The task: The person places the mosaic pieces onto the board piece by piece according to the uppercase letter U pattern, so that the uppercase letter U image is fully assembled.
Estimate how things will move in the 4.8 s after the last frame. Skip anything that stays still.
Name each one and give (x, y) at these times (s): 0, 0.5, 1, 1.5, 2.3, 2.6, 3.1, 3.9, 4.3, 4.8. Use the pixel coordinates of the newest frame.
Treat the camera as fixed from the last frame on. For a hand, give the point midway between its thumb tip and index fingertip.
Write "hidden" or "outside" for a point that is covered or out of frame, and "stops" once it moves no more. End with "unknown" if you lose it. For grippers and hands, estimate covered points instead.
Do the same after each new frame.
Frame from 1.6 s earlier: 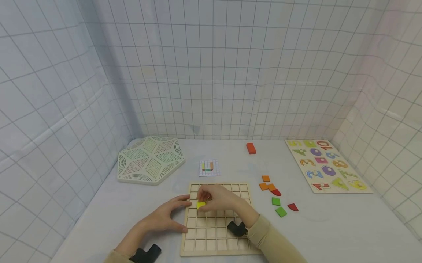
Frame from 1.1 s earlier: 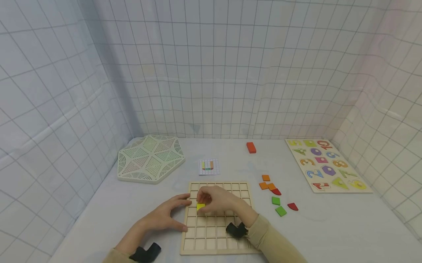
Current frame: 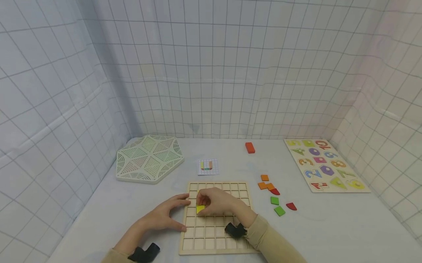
right hand: (191, 210) (192, 211) (191, 210) (192, 211) (193, 211) (193, 212) (192, 211) (205, 191) (233, 177) (259, 177)

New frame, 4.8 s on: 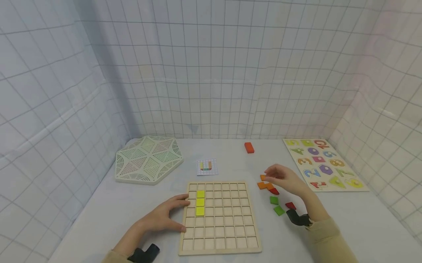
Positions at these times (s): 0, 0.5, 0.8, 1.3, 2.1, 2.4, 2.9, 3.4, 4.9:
red quarter-circle tile: (275, 192) (275, 192) (275, 192) (274, 191) (274, 191) (274, 191) (274, 191) (274, 190) (226, 196)
right hand: (258, 177) (267, 184) (266, 187) (266, 189) (266, 191) (267, 191) (267, 191) (266, 191) (219, 198)

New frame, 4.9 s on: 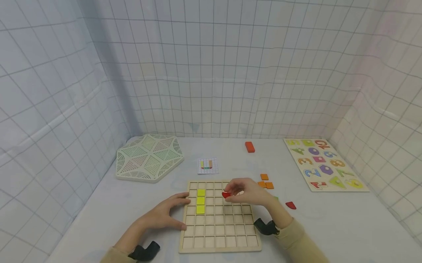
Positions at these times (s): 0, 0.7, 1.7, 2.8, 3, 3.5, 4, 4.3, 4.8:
red quarter-circle tile: (226, 194) (208, 201) (201, 211) (200, 215) (200, 216) stops
right hand: (219, 197) (201, 202) (194, 213) (193, 217) (192, 218) (193, 218) (193, 219) (193, 219) (202, 206)

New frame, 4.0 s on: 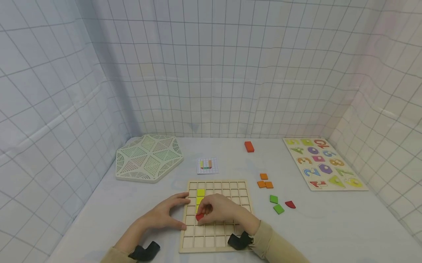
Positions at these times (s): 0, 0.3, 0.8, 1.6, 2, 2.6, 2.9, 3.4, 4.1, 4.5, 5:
right hand: (193, 219) (193, 219) (202, 206) (253, 183) (266, 189) (267, 193) (265, 196) stops

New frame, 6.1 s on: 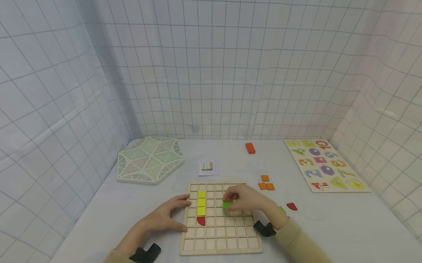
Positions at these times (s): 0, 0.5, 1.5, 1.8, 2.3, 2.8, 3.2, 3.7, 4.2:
green square tile: (227, 205) (215, 211) (212, 216) (211, 216) (211, 219) stops
right hand: (218, 207) (206, 211) (203, 217) (203, 217) (202, 218) stops

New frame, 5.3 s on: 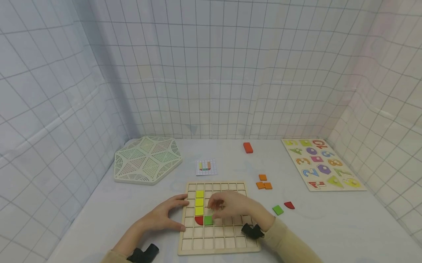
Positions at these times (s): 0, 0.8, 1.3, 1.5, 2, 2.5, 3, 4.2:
right hand: (204, 213) (250, 190) (274, 191) (276, 194) (274, 197) (270, 203) stops

